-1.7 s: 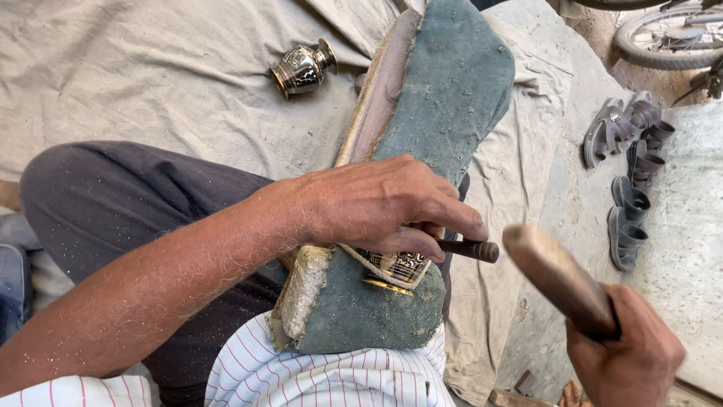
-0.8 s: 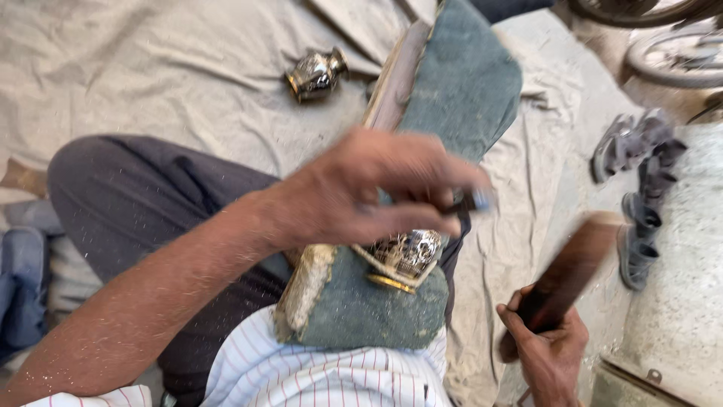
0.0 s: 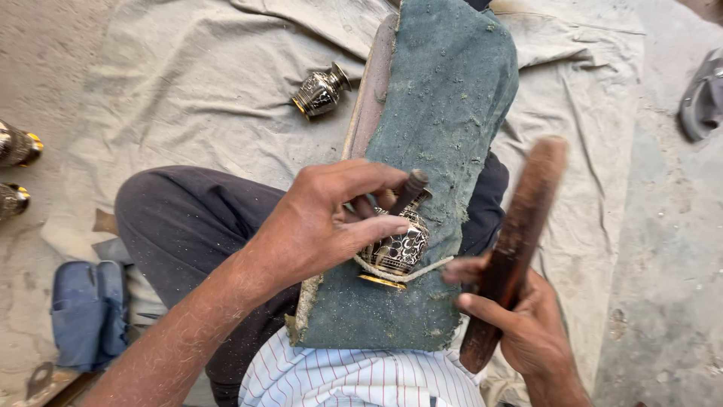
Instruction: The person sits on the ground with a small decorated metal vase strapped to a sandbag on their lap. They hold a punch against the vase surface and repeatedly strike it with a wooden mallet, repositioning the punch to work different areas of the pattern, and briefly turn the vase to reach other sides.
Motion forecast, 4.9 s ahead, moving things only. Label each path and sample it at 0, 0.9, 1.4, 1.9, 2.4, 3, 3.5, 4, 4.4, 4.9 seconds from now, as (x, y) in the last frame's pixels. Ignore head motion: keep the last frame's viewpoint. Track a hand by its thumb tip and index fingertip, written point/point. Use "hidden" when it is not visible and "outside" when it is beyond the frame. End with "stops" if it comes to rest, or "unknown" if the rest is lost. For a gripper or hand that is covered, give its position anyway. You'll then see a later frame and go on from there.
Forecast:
dark metal punch: (406, 196) (453, 226) (462, 237) (463, 244) (465, 257) (468, 261) (469, 264) (472, 265) (470, 268) (465, 232)
wooden stick mallet: (515, 251) (569, 282) (579, 292) (559, 309) (517, 328) (516, 333) (578, 363) (579, 383) (568, 367) (554, 293)
left hand: (402, 230)/(412, 185) (435, 251)/(472, 212) (436, 262)/(485, 225) (437, 269)/(487, 235) (436, 276)/(489, 245) (437, 279)/(497, 252) (435, 277)/(498, 253) (439, 283)/(499, 260) (436, 280)/(497, 261) (440, 257)/(478, 221)
right hand: (469, 301)/(479, 260) (502, 331)/(522, 307) (519, 330)/(540, 310) (500, 350)/(526, 334) (499, 360)/(520, 358) (504, 361)/(514, 379) (499, 383)/(516, 378) (523, 348)/(546, 351) (502, 374)/(519, 389) (502, 327)/(524, 299)

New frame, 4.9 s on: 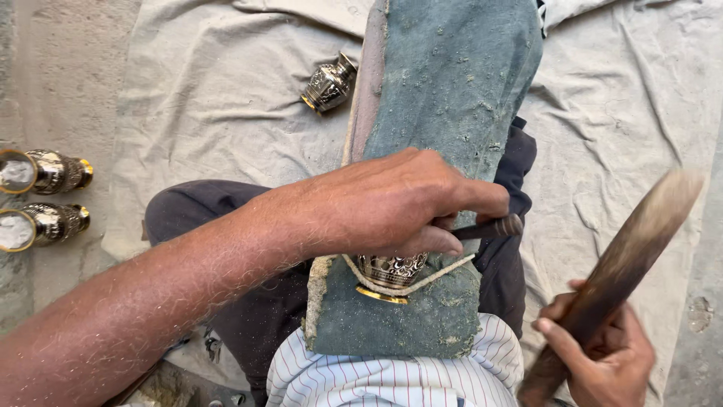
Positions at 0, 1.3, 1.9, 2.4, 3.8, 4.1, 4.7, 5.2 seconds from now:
dark metal punch: (483, 230) (456, 222) (452, 221) (445, 223) (446, 216) (449, 216) (453, 223) (442, 224)
wooden stick mallet: (610, 285) (631, 234) (651, 256) (644, 218) (667, 193) (681, 235) (655, 221) (580, 218)
left hand: (455, 259)/(499, 215) (436, 256)/(465, 210) (437, 254)/(460, 204) (432, 256)/(453, 204) (437, 243)/(461, 193) (436, 244)/(465, 191) (437, 253)/(474, 205) (428, 242)/(458, 203)
right hand: (545, 323)/(573, 291) (542, 281)/(564, 256) (575, 256)/(606, 215) (571, 266)/(594, 245) (599, 256)/(617, 241) (609, 265)/(629, 239) (615, 275)/(623, 256) (560, 282)/(577, 248)

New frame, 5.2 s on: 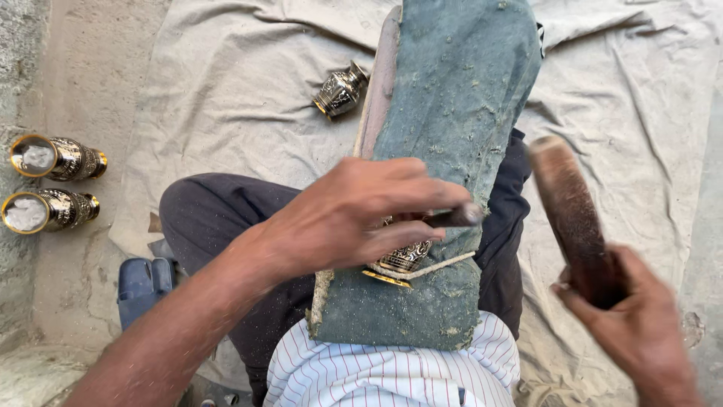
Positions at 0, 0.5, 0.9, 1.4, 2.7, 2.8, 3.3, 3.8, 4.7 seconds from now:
dark metal punch: (448, 218) (348, 201) (387, 209) (247, 230) (400, 222) (404, 220) (405, 215) (410, 216) (419, 218)
wooden stick mallet: (576, 220) (496, 247) (496, 247) (496, 268) (554, 225) (569, 221) (555, 200) (619, 170) (553, 213)
small engraved black and gold vase: (401, 251) (401, 251) (406, 232) stops
left hand: (435, 236)/(464, 198) (358, 225)/(359, 191) (387, 238)/(385, 197) (249, 247)/(237, 223) (409, 234)/(402, 196) (408, 234)/(404, 197) (412, 238)/(408, 196) (413, 241)/(413, 195) (417, 241)/(422, 198)
right hand: (557, 288)/(573, 257) (473, 283)/(477, 261) (453, 272)/(441, 214) (471, 311)/(499, 256) (558, 257)/(564, 206) (565, 250)/(565, 193) (595, 248)/(572, 187) (567, 238)/(567, 188) (571, 236)/(565, 203)

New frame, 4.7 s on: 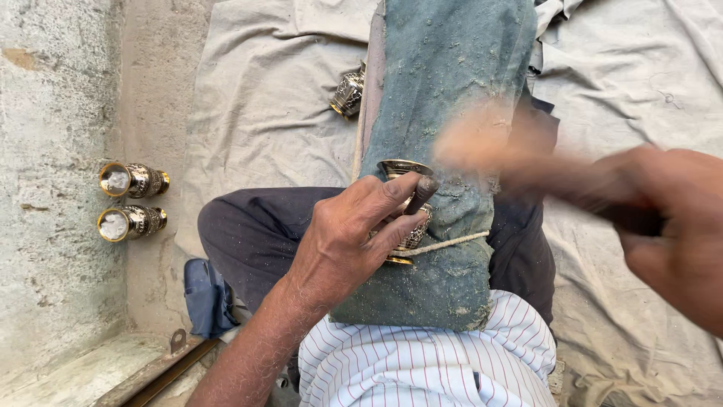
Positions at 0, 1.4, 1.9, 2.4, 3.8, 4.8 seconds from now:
dark metal punch: (419, 198) (380, 195) (389, 190) (371, 161) (400, 166) (405, 167)
wooden stick mallet: (548, 175) (653, 95) (515, 94) (624, 136) (564, 89) (620, 95)
left hand: (420, 221)/(418, 177) (405, 212)/(388, 181) (410, 212)/(391, 177) (392, 189)/(378, 164) (411, 193)/(401, 146) (415, 193)/(406, 151)
right hand: (606, 205)/(593, 168) (604, 196)/(614, 169) (611, 171)/(593, 122) (566, 199)/(597, 165) (615, 173)/(630, 161) (607, 162)/(632, 157)

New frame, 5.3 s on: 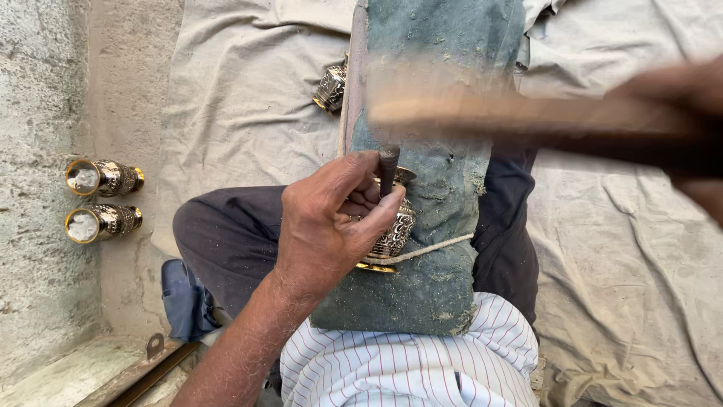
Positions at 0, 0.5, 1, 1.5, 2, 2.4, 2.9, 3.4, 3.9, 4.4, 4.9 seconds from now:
dark metal punch: (387, 172) (391, 151) (420, 163) (417, 157) (412, 159) (417, 158) (411, 149) (410, 143) (409, 141) (404, 142) (402, 144)
wooden stick mallet: (542, 122) (684, 119) (705, 112) (621, 134) outside (661, 64) outside outside outside (622, 22) outside
left hand: (398, 195)/(387, 163) (402, 187)/(394, 131) (413, 202)/(427, 144) (415, 197)/(421, 138) (413, 194)/(415, 140) (417, 197)/(422, 139) (417, 190)/(415, 130) (414, 183)/(412, 125) (411, 183)/(410, 127) (411, 184)/(406, 124) (407, 184)/(403, 126)
right hand: (620, 138)/(639, 124) (629, 171)/(664, 137) (627, 216)/(651, 174) (658, 200)/(682, 160) (688, 181)/(705, 132) (713, 171)/(702, 128) outside/(688, 102) outside (714, 110)/(722, 31) (714, 119)/(696, 48) outside

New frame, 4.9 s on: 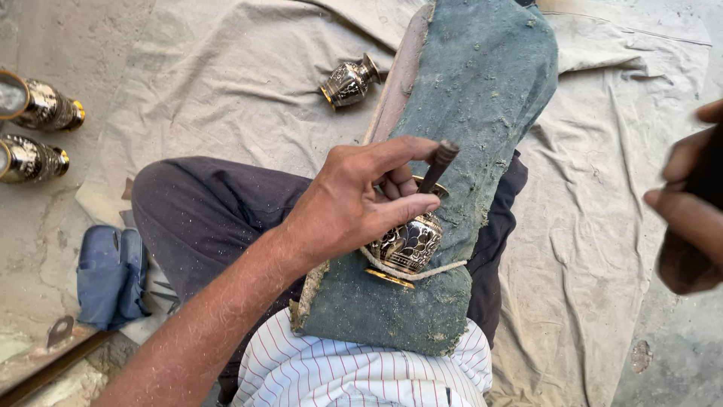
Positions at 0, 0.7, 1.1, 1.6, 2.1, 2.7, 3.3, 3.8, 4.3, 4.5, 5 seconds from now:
dark metal punch: (436, 168) (440, 171) (420, 159) (409, 161) (414, 168) (440, 183) (450, 190) (452, 187) (461, 197) (455, 192) (418, 183)
wooden stick mallet: (695, 220) (675, 174) (641, 200) (700, 108) (576, 164) (606, 237) (619, 245) (597, 293) (621, 262) (611, 282) (582, 222)
left hand: (431, 207)/(440, 152) (437, 210)/(447, 149) (420, 197)/(426, 139) (418, 189)/(417, 145) (423, 203)/(419, 156) (434, 220)/(433, 182) (436, 221)/(450, 181) (440, 220)/(456, 176) (448, 225)/(465, 182) (440, 223)/(455, 178) (424, 211)/(425, 166)
right hand: (657, 197)/(673, 143) (613, 219)/(664, 153) (568, 266)/(599, 214) (629, 205)/(661, 208) (620, 201)/(639, 169) (538, 300)/(561, 251) (559, 253)/(574, 256) (569, 272)/(593, 250) (579, 258)/(597, 255) (600, 247)/(628, 237) (548, 266)/(573, 231)

